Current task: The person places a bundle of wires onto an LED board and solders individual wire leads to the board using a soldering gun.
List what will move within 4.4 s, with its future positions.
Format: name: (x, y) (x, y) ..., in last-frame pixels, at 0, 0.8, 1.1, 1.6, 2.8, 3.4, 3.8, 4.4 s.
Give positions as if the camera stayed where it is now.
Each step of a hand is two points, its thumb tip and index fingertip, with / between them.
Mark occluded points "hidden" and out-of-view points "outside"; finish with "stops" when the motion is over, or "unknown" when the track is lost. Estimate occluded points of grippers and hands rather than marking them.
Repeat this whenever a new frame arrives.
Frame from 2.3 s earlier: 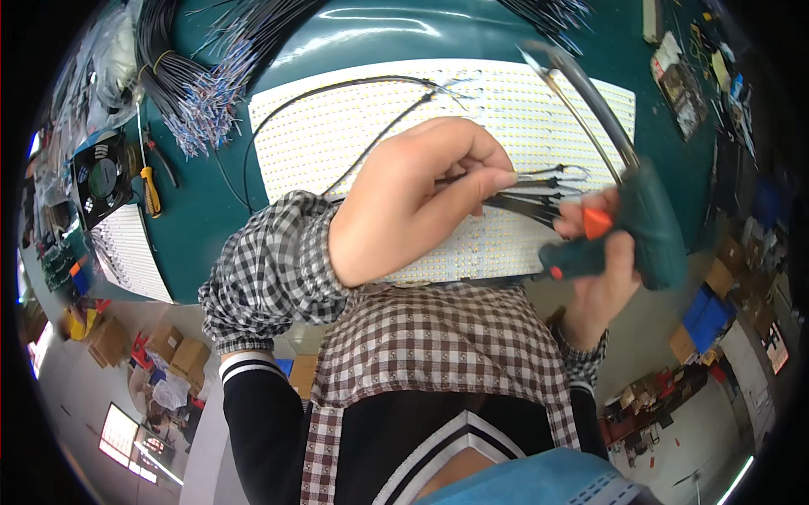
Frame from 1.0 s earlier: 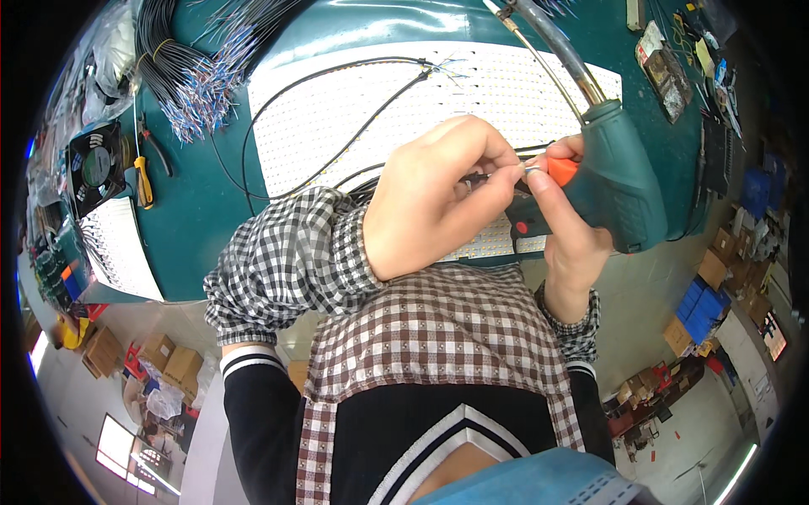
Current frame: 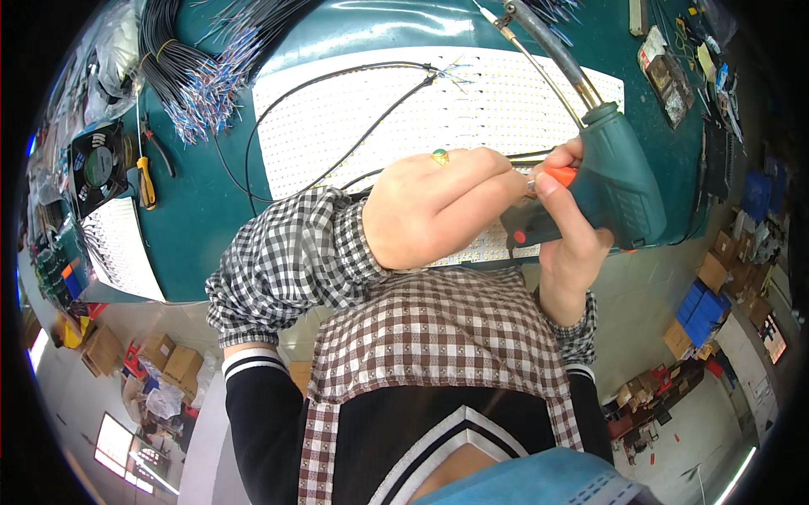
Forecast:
green soldering gun: (613, 149) (627, 203) (611, 214) (595, 218) (582, 216) (591, 218) (598, 215) (590, 219)
black cable with colored leads: (358, 193) (431, 107) (432, 107) (438, 112) (442, 111) (440, 112) (431, 106) (439, 108)
left hand: (490, 194)/(512, 179) (450, 105)/(446, 97) (450, 106)/(446, 100) (450, 109)/(447, 104) (449, 109)/(447, 104) (449, 109)/(445, 104) (460, 108)/(454, 99) (452, 105)/(446, 99)
right hand: (541, 177)/(568, 142) (583, 224)/(595, 196) (577, 238)/(584, 207) (564, 244)/(566, 212) (547, 241)/(548, 219) (555, 242)/(560, 211) (568, 237)/(570, 205) (558, 241)/(560, 212)

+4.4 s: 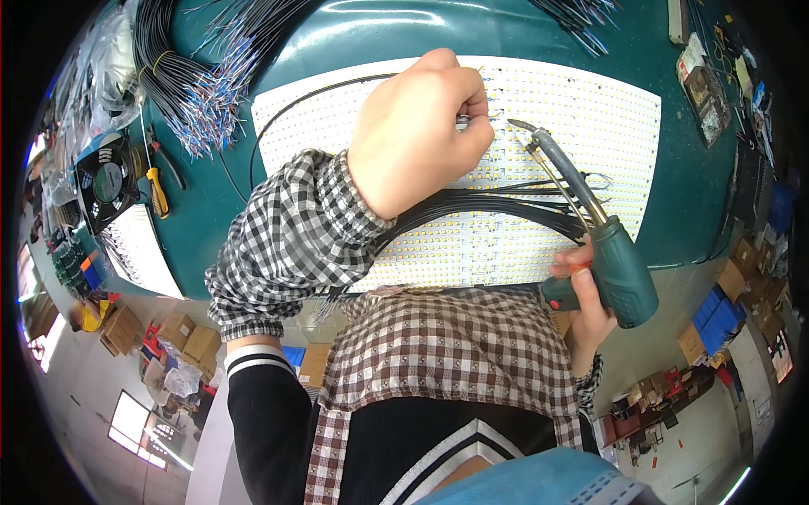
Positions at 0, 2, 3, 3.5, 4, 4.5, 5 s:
green soldering gun: (616, 247) (607, 243) (633, 235) (642, 221) (633, 242) (612, 247) (605, 245)
black cable with colored leads: (461, 120) hidden (462, 121) (315, 82) (292, 76) (293, 95) (295, 95)
right hand: (580, 270)/(586, 234) (569, 264)/(568, 246) (601, 255)/(603, 224) (620, 240)/(614, 208) (606, 261)/(606, 226) (576, 270)/(580, 234) (568, 265)/(570, 234)

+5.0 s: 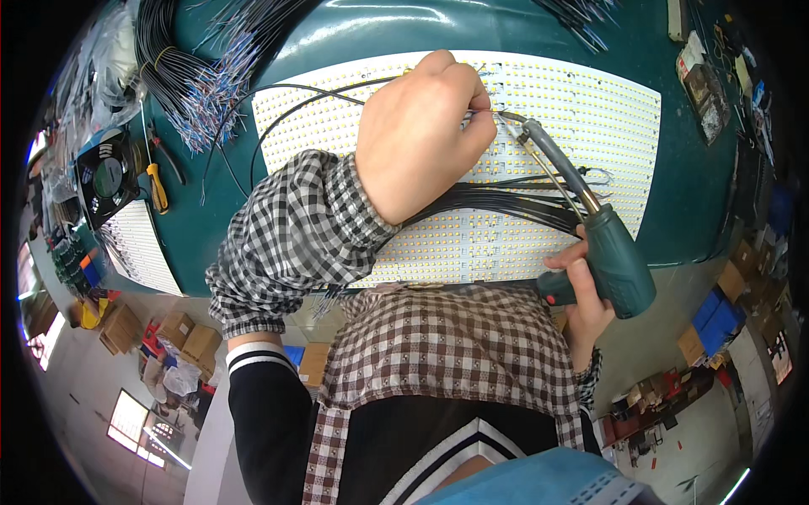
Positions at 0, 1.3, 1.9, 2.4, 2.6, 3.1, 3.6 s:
green soldering gun: (611, 240) (616, 238) (643, 240) (658, 227) (670, 240) (677, 235) (670, 244)
black cable with colored leads: hidden hidden hidden hidden (448, 199) (309, 182) (332, 165)
right hand: (574, 260)/(576, 230) (579, 258)/(582, 227) (611, 262)/(611, 227) (644, 244)/(635, 212) (652, 254)/(645, 222) (658, 254)/(650, 219) (648, 263)/(644, 228)

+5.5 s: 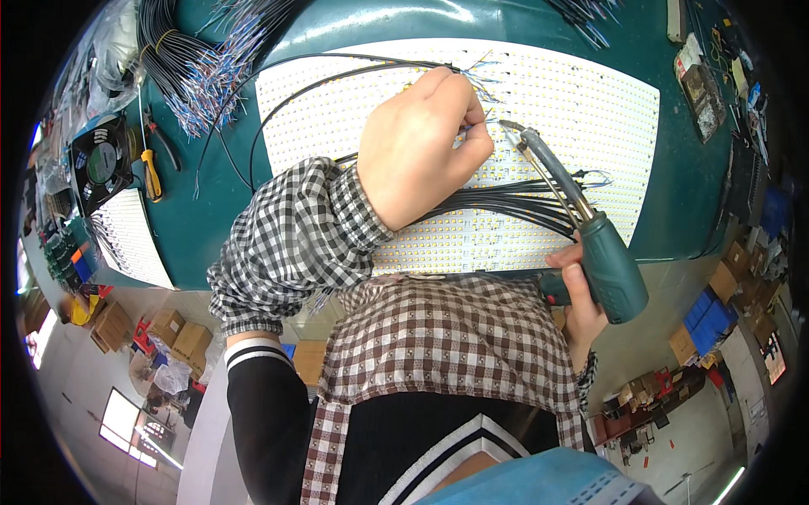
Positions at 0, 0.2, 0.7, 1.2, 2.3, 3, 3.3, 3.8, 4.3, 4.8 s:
right hand: (570, 262)/(565, 255) (571, 262)/(565, 252) (576, 263)/(571, 255) (583, 269)/(588, 233) (564, 262)/(565, 248) (569, 264)/(569, 251) (570, 265)/(568, 252) (578, 265)/(583, 230) (567, 265)/(568, 248) (570, 264)/(565, 250)

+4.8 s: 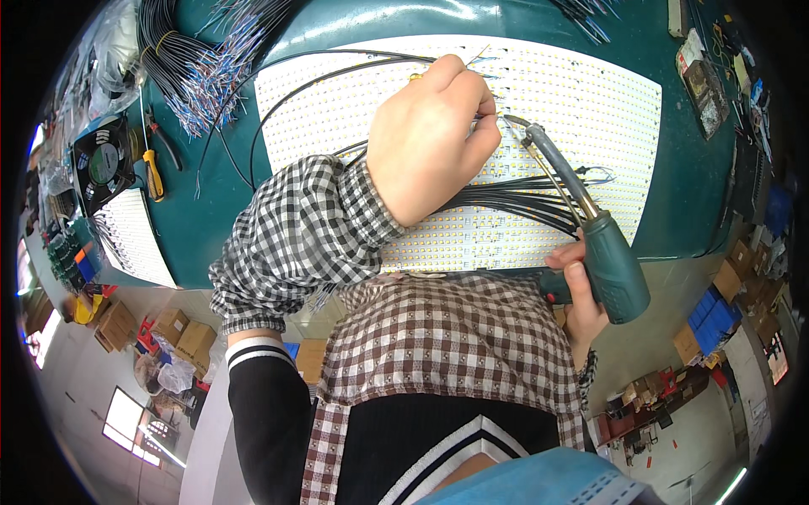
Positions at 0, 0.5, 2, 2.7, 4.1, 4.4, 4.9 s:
green soldering gun: (608, 242) (604, 241) (669, 248) (658, 243) (639, 248) (621, 259) (609, 257)
black cable with colored leads: hidden hidden (384, 151) (328, 158) (337, 150) stops
right hand: (573, 262)/(568, 248) (571, 259)/(573, 237) (641, 264)/(645, 226) (627, 266)/(629, 233) (610, 268)/(613, 228) (587, 279)/(591, 248) (571, 279)/(570, 265)

